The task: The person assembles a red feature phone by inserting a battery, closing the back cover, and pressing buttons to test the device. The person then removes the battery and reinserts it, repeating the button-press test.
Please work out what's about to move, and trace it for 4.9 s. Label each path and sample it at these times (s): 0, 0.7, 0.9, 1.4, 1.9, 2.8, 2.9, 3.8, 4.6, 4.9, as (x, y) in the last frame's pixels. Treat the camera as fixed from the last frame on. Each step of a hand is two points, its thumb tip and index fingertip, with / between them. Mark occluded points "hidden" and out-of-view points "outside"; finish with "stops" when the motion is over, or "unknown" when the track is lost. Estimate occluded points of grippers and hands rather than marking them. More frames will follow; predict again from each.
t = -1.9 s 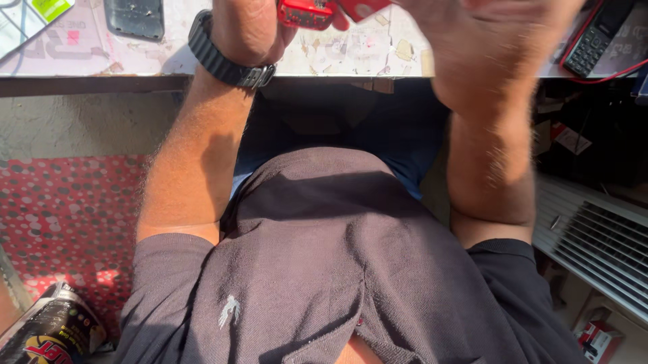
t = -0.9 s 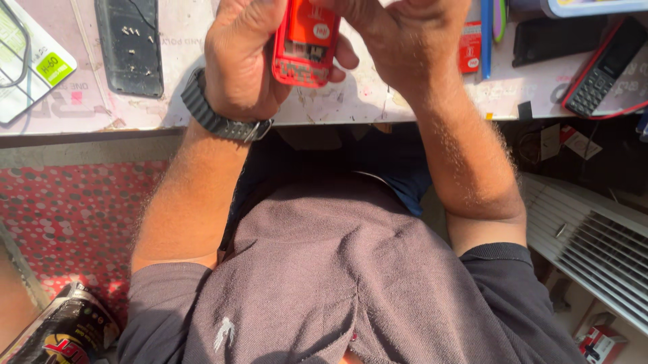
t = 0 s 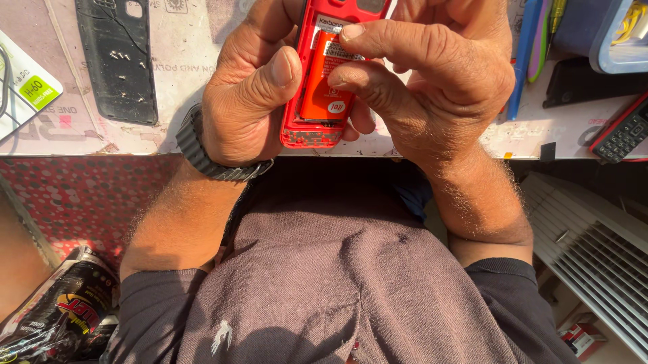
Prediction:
red and black feature phone: (328, 63) (323, 63) (323, 64) (346, 67) (351, 80) (334, 75) (323, 86) (332, 122) (326, 108) (348, 106)
red-orange phone battery: (330, 76) (326, 78) (326, 77) (358, 79) hidden hidden hidden hidden hidden hidden
left hand: (280, 61)/(322, 17) (270, 57)/(318, 17) (274, 53)/(318, 13) (314, 61)/(353, 31) (345, 60)/(303, 46) (341, 92)/(281, 44) (324, 112)/(268, 36) (321, 158)/(303, 60) (330, 143)/(302, 48) (335, 130)/(295, 59)
right hand: (329, 83)/(357, 34) (314, 106)/(341, 39) (299, 155)/(345, 40) (309, 145)/(369, 47) (352, 159)/(378, 61) (359, 129)/(359, 93) (341, 162)/(355, 124) (310, 152)/(358, 146) (332, 151)/(357, 128) (381, 155)/(382, 116)

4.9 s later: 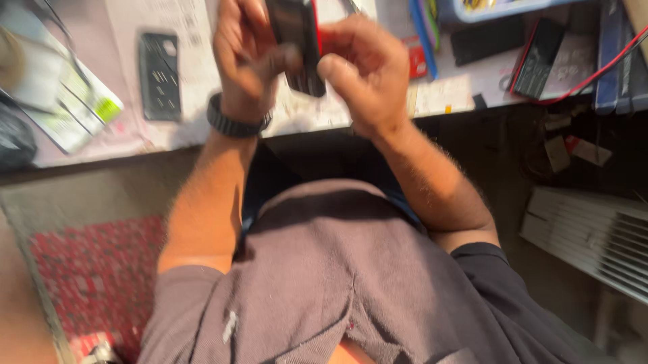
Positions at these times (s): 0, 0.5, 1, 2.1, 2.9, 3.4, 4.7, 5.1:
red and black feature phone: (299, 36) (301, 54) (305, 51) (296, 31) (298, 35) (299, 37) (298, 33) (295, 26)
left hand: (296, 61)/(265, 23) (290, 36)/(255, 22) (297, 34)/(281, 36) (300, 37)/(256, 23) (301, 37)/(259, 15) (301, 38)/(262, 20) (300, 35)/(259, 20) (301, 36)/(252, 20)
right hand: (326, 60)/(318, 32) (318, 63)/(312, 55) (322, 55)/(327, 59) (320, 54)/(318, 52) stops

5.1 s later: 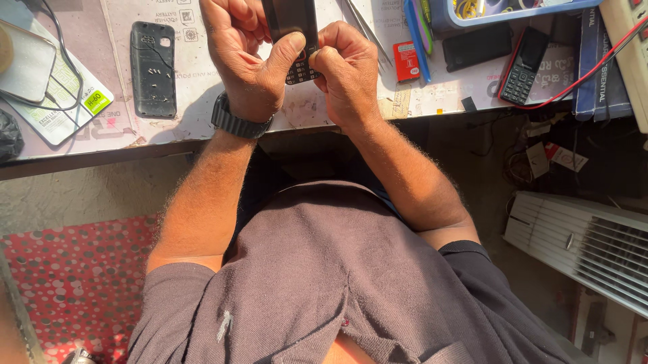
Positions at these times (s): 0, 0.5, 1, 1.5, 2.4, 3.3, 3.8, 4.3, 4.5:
left hand: (300, 37)/(252, 19) (299, 34)/(252, 16) (299, 37)/(261, 18) (297, 37)/(266, 26) (292, 36)/(259, 24) (297, 37)/(264, 25) (298, 35)/(251, 19) (296, 34)/(260, 19) (297, 36)/(267, 27)
right hand: (317, 56)/(318, 58) (316, 54)/(316, 54) (317, 56)/(315, 55) (317, 54)/(312, 50) (318, 60)/(307, 46) (314, 56)/(310, 52) (315, 55)/(315, 56) (315, 52)/(314, 55) (314, 53)/(310, 50)

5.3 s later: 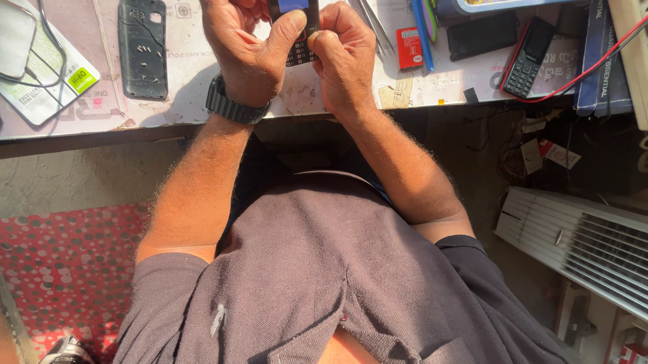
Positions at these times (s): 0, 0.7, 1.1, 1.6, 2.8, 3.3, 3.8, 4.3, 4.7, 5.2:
left hand: (298, 16)/outside (298, 16)/outside (295, 14)/outside (296, 16)/outside (292, 16)/(293, 6) (304, 14)/(298, 15) (298, 15)/(301, 1) (305, 16)/(298, 3) (303, 18)/(298, 0) (287, 26)/outside

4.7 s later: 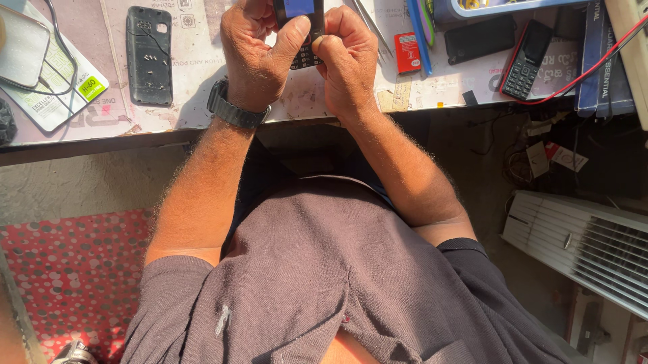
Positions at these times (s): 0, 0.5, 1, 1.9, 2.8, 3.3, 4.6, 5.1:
left hand: (303, 24)/(298, 7) (287, 32)/(296, 2) (300, 27)/(296, 8) stops

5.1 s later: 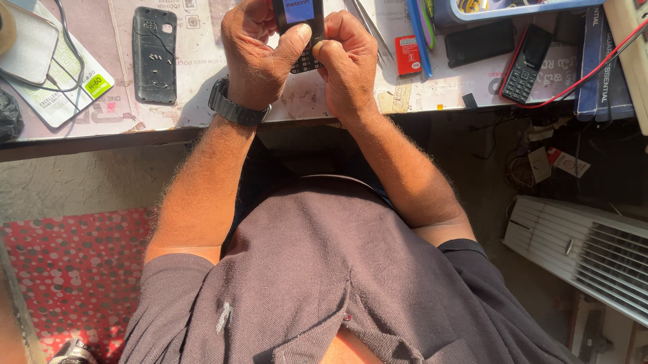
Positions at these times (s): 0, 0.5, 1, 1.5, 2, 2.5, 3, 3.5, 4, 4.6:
left hand: (305, 32)/(298, 6) (304, 32)/(299, 6) (304, 33)/(299, 7) (301, 30)/(295, 5) (302, 29)/(297, 12) stops
right hand: (322, 46)/(321, 46) (321, 46)/(320, 46) (320, 47)/(323, 47) (320, 48)/(315, 40) (336, 41)/(320, 38) (336, 38)/(319, 39) (335, 38)/(317, 40) (333, 37)/(316, 39) (312, 41)/(311, 35) (313, 43)/(312, 36)

